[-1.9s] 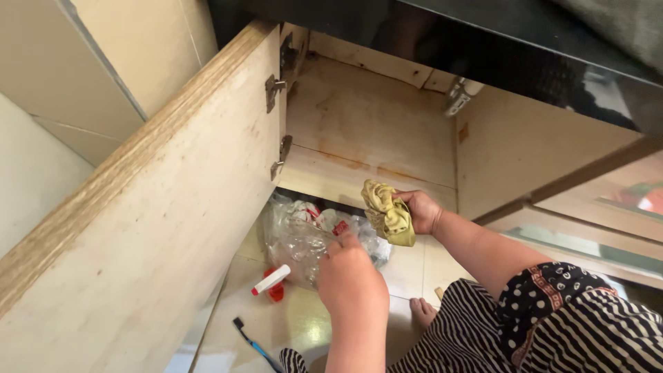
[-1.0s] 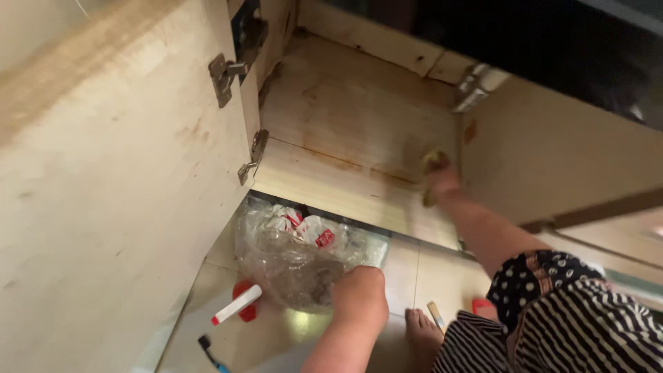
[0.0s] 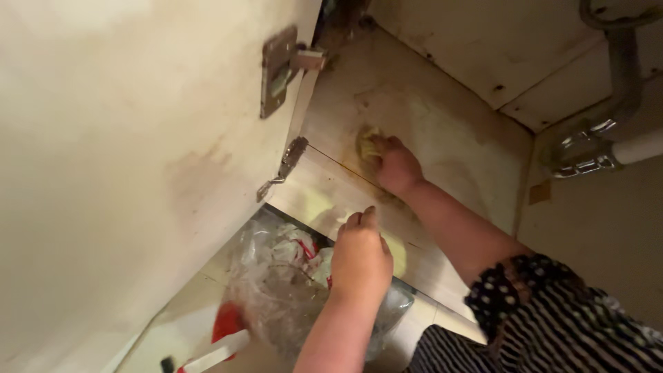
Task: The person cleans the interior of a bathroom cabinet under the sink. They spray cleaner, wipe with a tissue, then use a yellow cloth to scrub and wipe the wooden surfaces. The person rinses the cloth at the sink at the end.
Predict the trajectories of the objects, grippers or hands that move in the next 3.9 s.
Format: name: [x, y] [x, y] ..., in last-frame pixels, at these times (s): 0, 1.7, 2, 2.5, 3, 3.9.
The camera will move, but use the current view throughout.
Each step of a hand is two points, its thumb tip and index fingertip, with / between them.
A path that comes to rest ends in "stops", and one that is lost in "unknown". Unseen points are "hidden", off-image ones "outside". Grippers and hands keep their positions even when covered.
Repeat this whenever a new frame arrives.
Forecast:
yellow cloth: [369, 148] [409, 164] [493, 168] [474, 136] [391, 161] [495, 176]
left hand: [376, 239]/[372, 209] [261, 345]/[254, 290] [425, 184]/[417, 146] [368, 209]/[359, 182] [383, 169]/[371, 143] [388, 153]/[381, 128]
right hand: [382, 162]/[376, 140] [419, 181]/[419, 157] [492, 171]/[501, 155] [484, 148]/[493, 140] [403, 178]/[396, 160] [498, 177]/[509, 173]

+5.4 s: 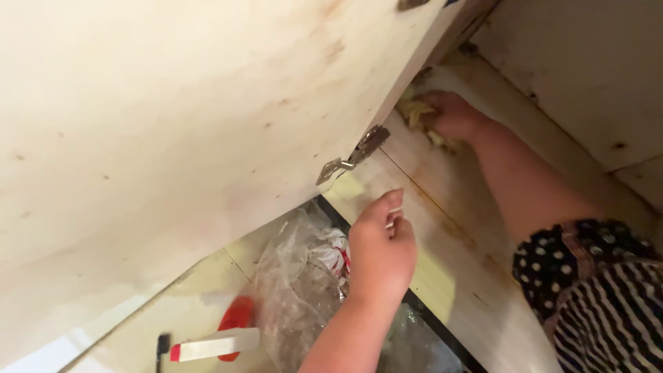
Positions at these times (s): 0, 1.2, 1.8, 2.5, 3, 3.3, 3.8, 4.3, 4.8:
yellow cloth: [418, 115] [400, 252] [367, 304] [409, 192] [493, 246] [550, 290] [384, 281] [515, 279] [429, 296]
left hand: [400, 217]/[399, 190] [364, 357]/[363, 345] [325, 327]/[334, 320] [317, 306]/[326, 298] [318, 339]/[332, 321] [317, 327]/[332, 322] [316, 314]/[321, 317] [325, 323]/[335, 319] [357, 345]/[358, 329]
right hand: [426, 118]/[422, 100] [414, 267]/[394, 244] [391, 322]/[370, 291] [407, 219]/[410, 194] [503, 293]/[513, 247] [543, 299]/[566, 281] [391, 302]/[392, 268] [508, 300]/[530, 275] [435, 296]/[438, 267]

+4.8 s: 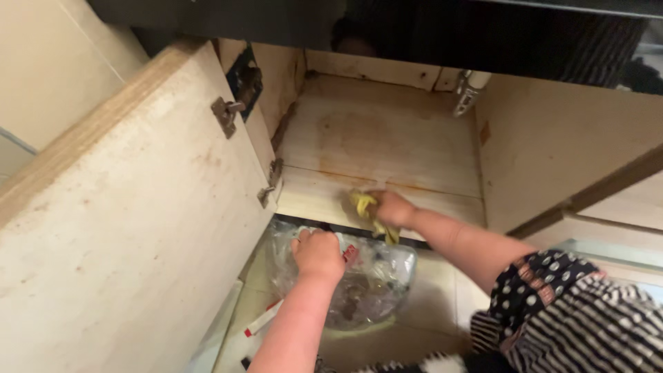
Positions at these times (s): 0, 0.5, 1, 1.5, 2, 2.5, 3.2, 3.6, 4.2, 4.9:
yellow cloth: [368, 209] [379, 201] [472, 184] [403, 192] [454, 187] [394, 185] [353, 206] [352, 210] [352, 216] [367, 214]
left hand: [334, 253]/[331, 246] [351, 236]/[345, 225] [339, 237]/[335, 226] [352, 229]/[346, 215] [351, 221]/[345, 206] [360, 229]/[355, 211] [333, 232]/[337, 230] [345, 231]/[336, 220] [348, 232]/[337, 223] [380, 256]/[359, 256]
right hand: [368, 206]/[363, 191] [378, 187]/[375, 185] [469, 194]/[471, 178] [402, 213]/[408, 193] [445, 201]/[460, 190] [403, 172]/[389, 166] [365, 191]/[342, 193] [366, 195]/[340, 196] [397, 209]/[417, 213] [391, 218]/[405, 212]

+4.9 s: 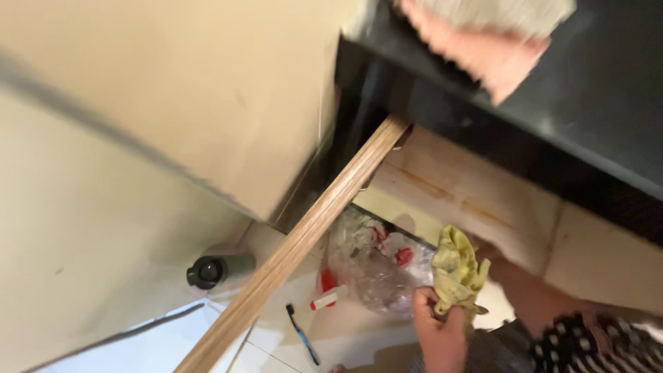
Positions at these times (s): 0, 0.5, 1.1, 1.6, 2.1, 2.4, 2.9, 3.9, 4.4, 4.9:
yellow cloth: [458, 273] [481, 365] hidden outside outside outside outside outside outside outside
left hand: [457, 310]/[441, 303] outside/[450, 359] unknown
right hand: [454, 253]/[464, 248] outside unknown

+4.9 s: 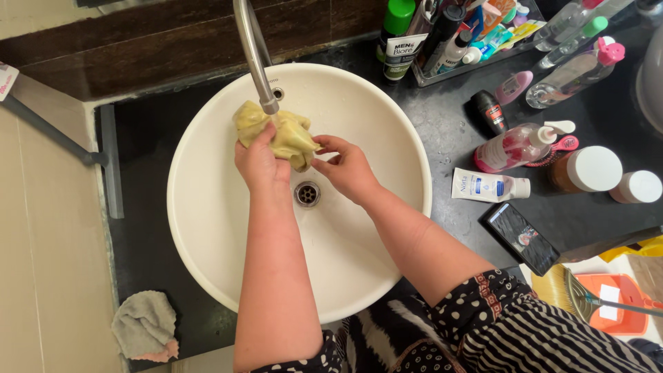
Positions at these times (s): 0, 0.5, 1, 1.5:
yellow cloth: [278, 135] [278, 151] [268, 135] [290, 134]
left hand: [269, 124]/[256, 119] [270, 141]/[270, 141] [270, 156]/[257, 132] [282, 147]/[284, 122]
right hand: [313, 161]/[314, 143] [316, 152]/[303, 135] [320, 154]/[305, 140] [302, 133]/[321, 112]

